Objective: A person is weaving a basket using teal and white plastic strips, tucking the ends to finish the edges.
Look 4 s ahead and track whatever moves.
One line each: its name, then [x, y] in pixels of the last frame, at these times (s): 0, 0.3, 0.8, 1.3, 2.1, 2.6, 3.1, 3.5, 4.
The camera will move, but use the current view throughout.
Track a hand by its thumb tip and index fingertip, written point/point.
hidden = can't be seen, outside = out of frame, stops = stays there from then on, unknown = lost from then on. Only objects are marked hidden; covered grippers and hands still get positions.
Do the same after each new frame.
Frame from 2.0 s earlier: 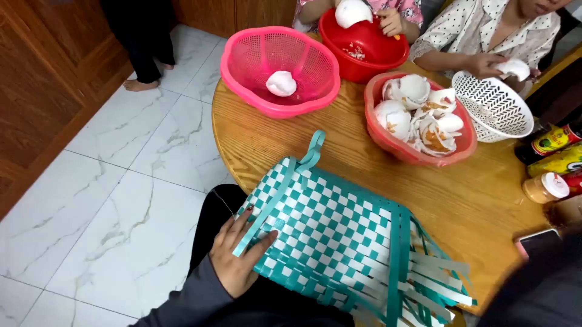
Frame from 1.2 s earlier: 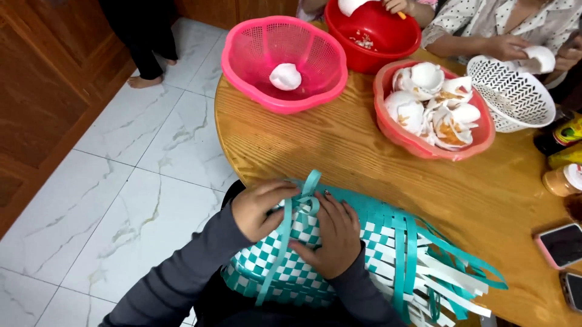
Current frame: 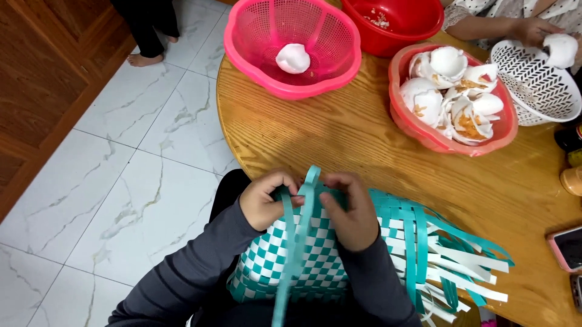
teal and white woven basket: [326, 250] [326, 249] [328, 252] [331, 252] [324, 249] [356, 271] [404, 324] [364, 276] [354, 279]
left hand: [306, 199]/[298, 193] [299, 196]/[296, 195] [293, 214]/[296, 207] [284, 227]/[289, 227] [283, 199]/[294, 192] [299, 279]/[301, 253] outside/[312, 326] [296, 282]/[304, 283] [318, 306]/[326, 313]
right hand: [324, 193]/[326, 185] [302, 205]/[312, 198] [381, 172]/[368, 185] [293, 256]/[292, 220] [320, 229]/[327, 207] [453, 290]/[472, 261] unknown

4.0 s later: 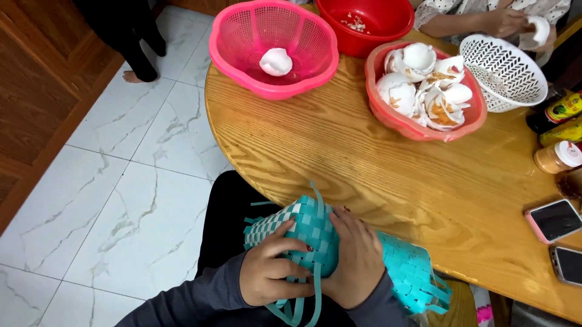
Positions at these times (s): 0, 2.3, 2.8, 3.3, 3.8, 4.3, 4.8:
teal and white woven basket: [341, 259] [455, 260] [351, 233] [343, 230] [349, 231] [344, 239] [331, 240]
left hand: [307, 284]/[315, 290] [410, 202]/[424, 168] [261, 178]/[258, 169] [292, 246]/[311, 235] [289, 251]/[311, 243] [300, 307]/[309, 291] [325, 220]/[344, 169]
right hand: [303, 272]/[329, 213] outside [375, 205]/[376, 188] [348, 166]/[344, 155] outside/[362, 323] [395, 290]/[400, 264] [389, 272]/[389, 254]

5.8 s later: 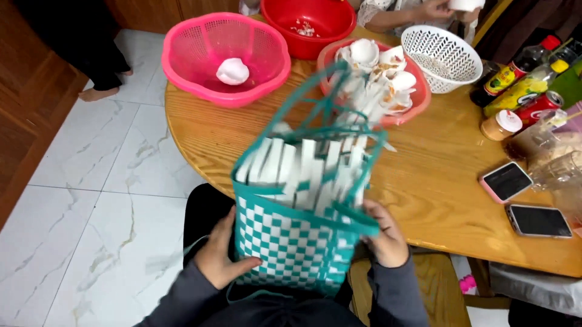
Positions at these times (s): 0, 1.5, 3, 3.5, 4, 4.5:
teal and white woven basket: [298, 223] [278, 214] [281, 214] [303, 219] [304, 222] [305, 214]
left hand: [258, 264]/[232, 207] [306, 228]/[297, 216] [336, 233]/[331, 230] [290, 220]/[291, 216] [267, 233]/[229, 180] [331, 245]/[335, 222]
right hand: [367, 224]/[360, 202] [327, 228]/[325, 205] [326, 246]/[329, 235] [367, 234]/[355, 233] [365, 245]/[364, 234] [349, 237]/[347, 226]

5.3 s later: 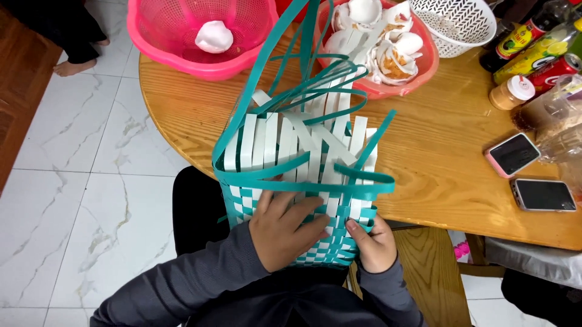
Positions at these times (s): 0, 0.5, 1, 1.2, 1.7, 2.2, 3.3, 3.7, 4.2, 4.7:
teal and white woven basket: [298, 200] [297, 195] [301, 196] [297, 198] [294, 198] [293, 200] [295, 202] [293, 201] [292, 199] [286, 199]
left hand: [334, 227]/[323, 219] [339, 208]/[331, 194] [336, 228]/[329, 207] [339, 223]/[327, 207] [338, 221]/[326, 216] [336, 223]/[325, 219] [338, 225]/[327, 219] [337, 222]/[325, 216] [337, 223]/[326, 216] [332, 217]/[320, 215]
right hand: [351, 221]/[348, 206] [349, 221]/[351, 198] [365, 214]/[357, 206] [368, 212]/[355, 206] [364, 230]/[352, 227] [362, 233]/[358, 247] [360, 231]/[354, 241] [364, 235]/[351, 222] [336, 231]/[332, 225] [332, 247]/[331, 218]

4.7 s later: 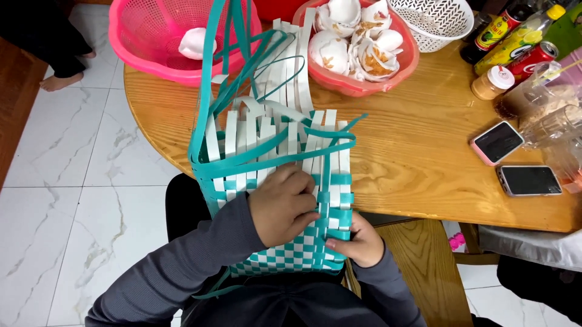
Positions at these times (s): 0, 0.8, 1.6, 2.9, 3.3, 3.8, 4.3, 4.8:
teal and white woven basket: [276, 198] [287, 201] [293, 205] [299, 212] [299, 213] [296, 214] [290, 215] [282, 216]
left hand: [320, 212]/[310, 211] [293, 236]/[286, 215] [259, 216]/[222, 159] [345, 230]/[349, 220] [338, 224]/[333, 224] [340, 240]/[345, 231] [346, 248]/[351, 230] [358, 213]/[375, 200]
right hand: [324, 242]/[321, 214] [333, 214]/[335, 197] [344, 219]/[348, 201] [363, 219]/[363, 198] [357, 221]/[353, 209] [353, 224]/[351, 206] [354, 227]/[350, 206] [346, 224]/[340, 209]

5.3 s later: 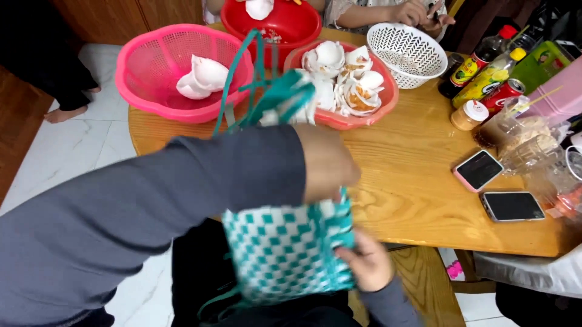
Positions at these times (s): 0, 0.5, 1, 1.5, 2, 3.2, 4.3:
teal and white woven basket: [286, 218] [302, 233] [297, 252] [308, 246] [309, 241] [291, 239] [286, 242]
left hand: [337, 195]/[331, 183] [262, 199]/[250, 193] [271, 224]/[278, 206] [305, 225]/[307, 216] [308, 224]/[319, 206] [287, 237]/[295, 220] [294, 255]/[311, 201]
right hand: [338, 248]/[337, 229] [335, 235]/[324, 202] [322, 239]/[313, 212] [322, 237]/[322, 223] [325, 240]/[330, 210] [328, 249]/[339, 236] [335, 252]/[346, 240]

